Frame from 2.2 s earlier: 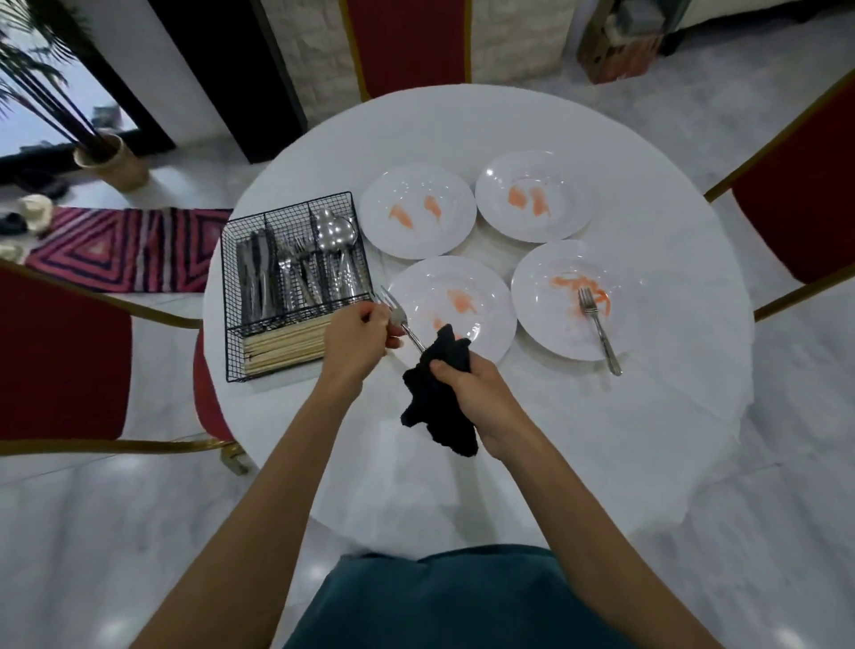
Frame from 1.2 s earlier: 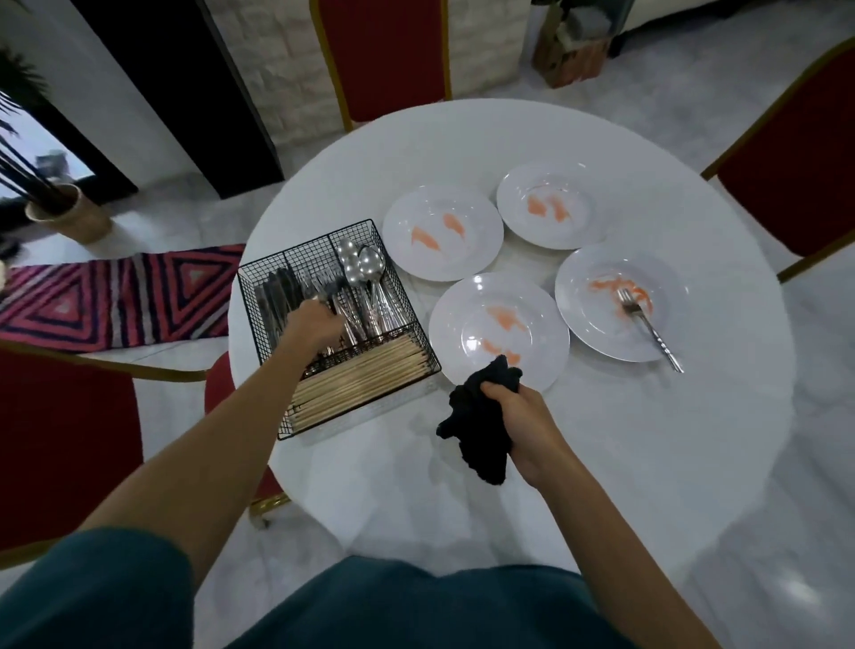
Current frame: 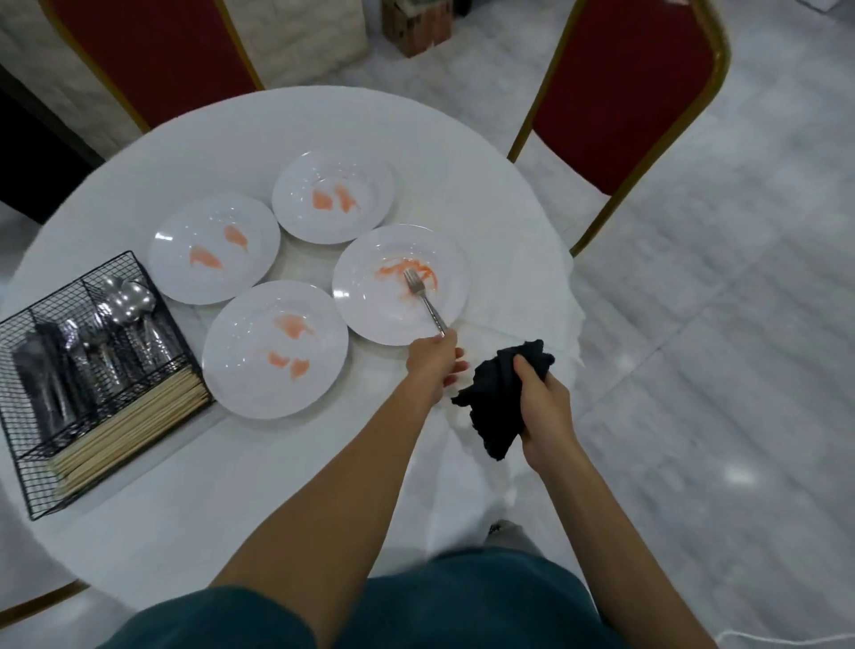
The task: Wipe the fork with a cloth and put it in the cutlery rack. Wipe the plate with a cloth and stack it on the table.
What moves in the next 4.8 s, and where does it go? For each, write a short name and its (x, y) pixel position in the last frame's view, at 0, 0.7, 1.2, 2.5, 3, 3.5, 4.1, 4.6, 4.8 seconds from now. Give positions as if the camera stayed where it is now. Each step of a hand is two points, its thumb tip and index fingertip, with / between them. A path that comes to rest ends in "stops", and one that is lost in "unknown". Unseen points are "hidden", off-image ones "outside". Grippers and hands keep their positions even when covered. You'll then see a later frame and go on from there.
black cloth: (500, 396) (466, 356) (460, 366) (245, 481) (214, 489) (240, 472) (255, 468) (310, 452) (338, 441)
silver fork: (430, 306) (463, 373) (453, 390) (191, 441) (137, 420) (71, 368) hidden hidden hidden
left hand: (454, 335)/(458, 345) (445, 399)/(448, 424) (437, 418)/(428, 448) (149, 430)/(159, 445) (140, 431)/(149, 430) (72, 378)/(86, 390) (114, 410)/(122, 397) (258, 398)/(255, 401) (278, 408)/(267, 398)
right hand: (515, 359)/(502, 361) (474, 335)/(462, 338) (466, 346)/(463, 347) (206, 458)/(216, 455) (196, 453)/(193, 460) (224, 433)/(227, 437) (244, 429)/(246, 435) (303, 413)/(302, 420) (330, 403)/(330, 412)

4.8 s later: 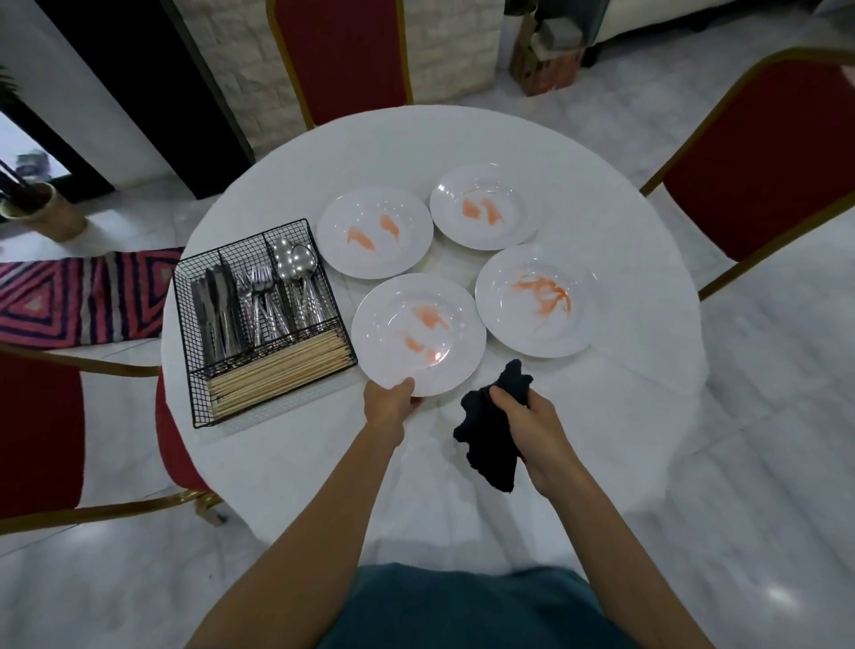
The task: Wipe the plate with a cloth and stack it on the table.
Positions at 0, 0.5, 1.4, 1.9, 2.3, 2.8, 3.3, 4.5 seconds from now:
black cloth: (490, 427) (532, 365) (562, 406) (561, 376) (542, 396) (551, 369) (547, 374) (582, 372)
white plate: (418, 335) (426, 391) (514, 387) (513, 368) (550, 362) (597, 408) (595, 404) (590, 398)
left hand: (413, 385)/(399, 374) (385, 441)/(380, 434) (430, 350)/(436, 342) (433, 321)/(460, 336) (467, 332)/(469, 335) (519, 338)/(548, 354) (513, 332)/(544, 357) (512, 310)/(524, 349)
right hand: (491, 390)/(484, 399) (526, 339)/(513, 347) (569, 446)/(551, 438) (563, 408)/(552, 399) (540, 423)/(509, 396) (557, 366)/(556, 352) (552, 379)/(540, 353) (554, 397)/(544, 350)

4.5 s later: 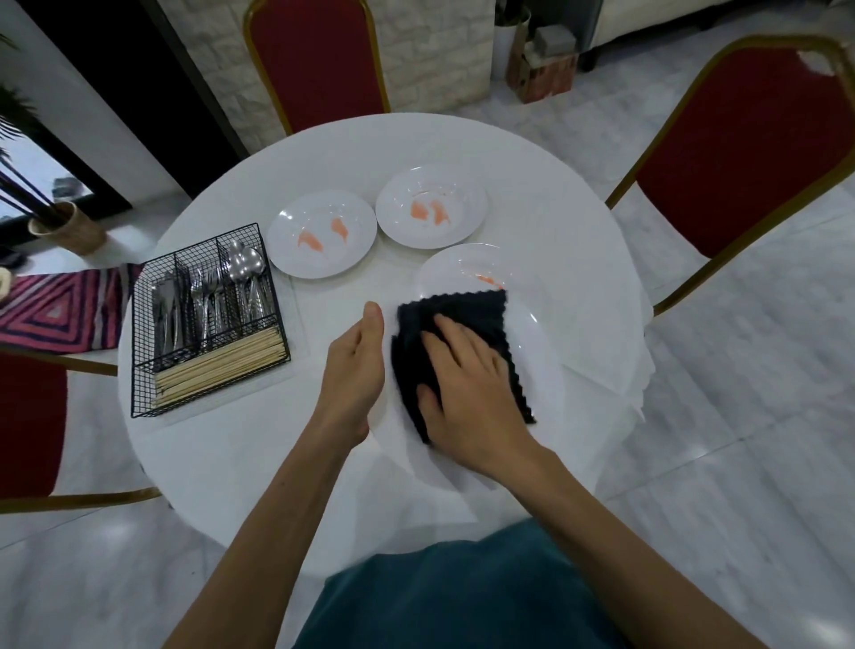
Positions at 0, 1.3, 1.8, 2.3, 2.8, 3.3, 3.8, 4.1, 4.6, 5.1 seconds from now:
black cloth: (457, 359) (491, 354) (513, 363) (492, 340) (484, 347) (504, 356) (495, 347) (493, 370) (492, 354) (440, 384)
white plate: (468, 385) (419, 359) (442, 407) (422, 325) (439, 411) (443, 336) (444, 399) (420, 340) (452, 348) (430, 336)
left hand: (370, 295)/(396, 335) (354, 257)/(377, 302) (388, 293)/(419, 325) (321, 262)/(360, 271) (414, 300)/(434, 319) (351, 292)/(372, 292) (396, 288)/(420, 321) (320, 311)/(346, 313) (346, 306)/(369, 312) (328, 300)/(360, 308)
right hand: (425, 382)/(423, 337) (468, 322)/(480, 320) (481, 353)/(483, 331) (475, 303)/(486, 304) (451, 347)/(469, 325) (493, 322)/(502, 324) (469, 336)/(498, 336) (483, 344)/(504, 346) (437, 363)/(448, 310) (407, 401)/(383, 366)

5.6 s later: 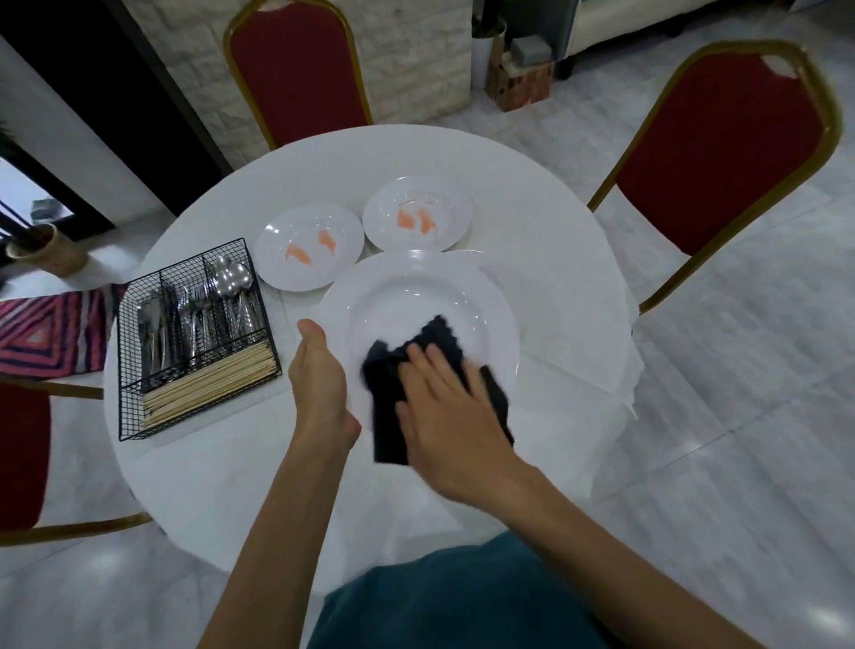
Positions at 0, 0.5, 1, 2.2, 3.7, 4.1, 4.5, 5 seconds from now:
black cloth: (427, 391) (473, 317) (487, 352) (414, 334) (462, 353) (494, 392) (354, 429) (360, 391)
white plate: (418, 344) (432, 367) (420, 353) (440, 399) (445, 411) (409, 387) (326, 425) (381, 436)
left hand: (309, 313)/(346, 317) (329, 302)/(367, 307) (351, 300)/(360, 324) (378, 314)/(411, 333) (379, 339)/(403, 373) (315, 365)/(335, 365) (290, 333)/(346, 374) (265, 390)/(328, 383)
right hand: (400, 398)/(401, 356) (475, 295)/(490, 301) (489, 329)/(506, 351) (417, 317)/(418, 280) (449, 314)/(439, 312) (495, 320)/(482, 355) (335, 436)/(346, 420) (329, 381)/(346, 328)

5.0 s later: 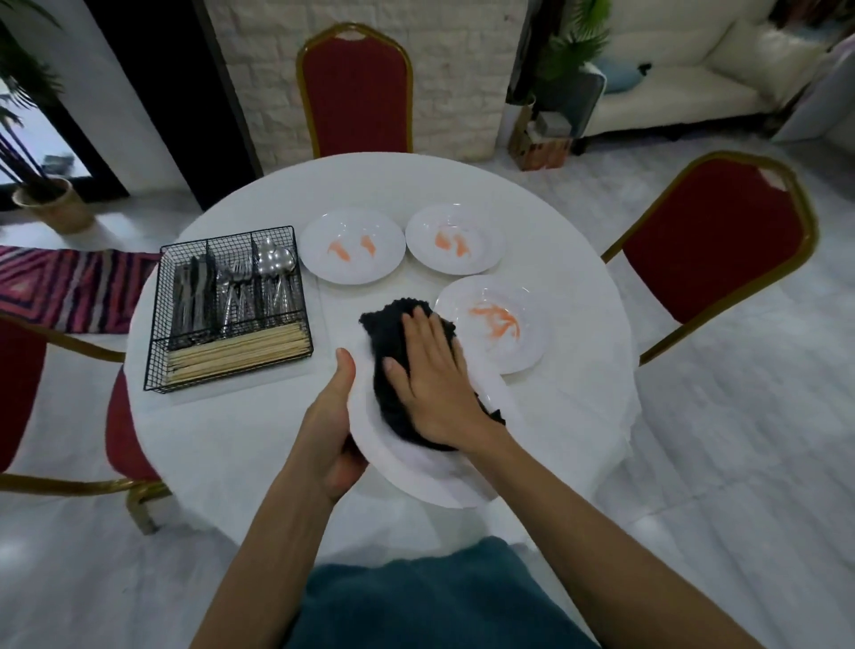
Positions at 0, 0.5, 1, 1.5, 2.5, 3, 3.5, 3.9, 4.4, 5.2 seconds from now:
black cloth: (414, 372) (428, 433) (390, 446) (374, 463) (447, 446) (528, 432) (560, 402) (459, 371) (370, 413) (367, 393)
white plate: (434, 412) (358, 436) (300, 428) (286, 440) (273, 440) stops
white plate: (492, 324) (492, 324) (492, 324) (492, 324) (492, 324) (487, 325) (462, 347) (463, 396) (372, 366) (419, 390)
left hand: (344, 349)/(392, 358) (281, 397)/(298, 403) (215, 434)/(233, 438) (218, 467)/(227, 462) (392, 406)/(399, 394) (458, 342)/(457, 360) (427, 356)/(428, 358) (385, 361)/(391, 365) (274, 329)/(300, 336) (324, 326)/(345, 351)
right hand: (392, 356)/(409, 314) (424, 391)/(432, 414) (376, 410)/(387, 415) (356, 434)/(370, 429) (459, 409)/(452, 420) (535, 392)/(539, 395) (561, 360)/(562, 363) (477, 355)/(480, 334) (390, 447)/(358, 423) (371, 396)/(359, 368)

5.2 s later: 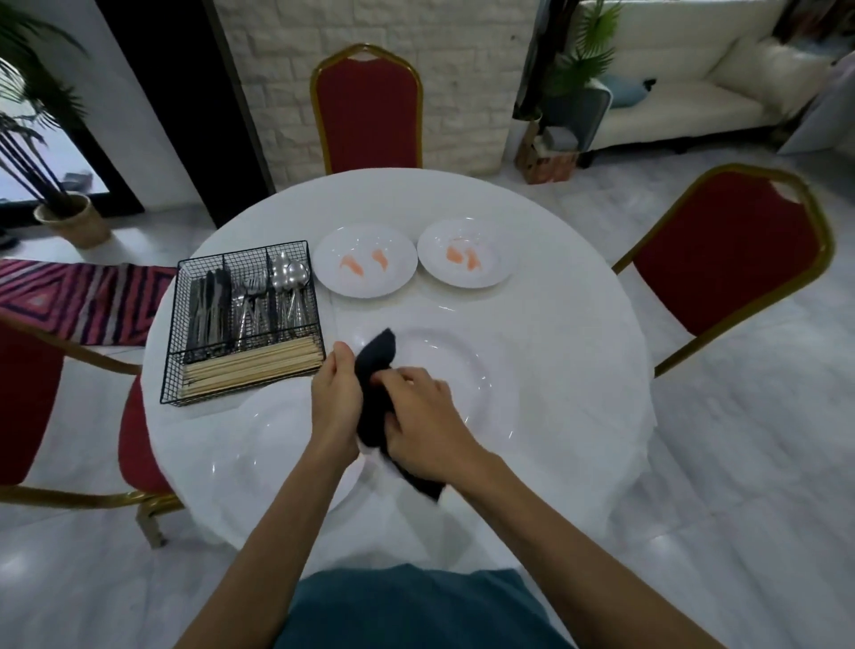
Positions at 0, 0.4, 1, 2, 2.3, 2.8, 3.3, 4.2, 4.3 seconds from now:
black cloth: (385, 408) (425, 358) (377, 414) (403, 448) (451, 343) (452, 365) (441, 399) (475, 352) (476, 369)
white plate: (434, 404) (414, 376) (404, 368) (420, 403) (435, 408) (412, 433) (398, 352) (421, 340) (430, 334)
left hand: (342, 341)/(363, 366) (333, 319)/(358, 331) (324, 308)/(350, 323) (345, 327)/(365, 357) (353, 325)/(369, 347) (380, 305)/(399, 318) (307, 298)/(338, 305) (340, 267)/(363, 269) (345, 289)/(365, 286)
right hand: (388, 412)/(376, 383) (425, 389)/(427, 352) (390, 452)/(366, 404) (389, 411)/(398, 398) (450, 329)/(460, 323) (421, 357)/(456, 339) (434, 377)/(443, 388) (465, 328)/(485, 335) (469, 343)/(482, 355)

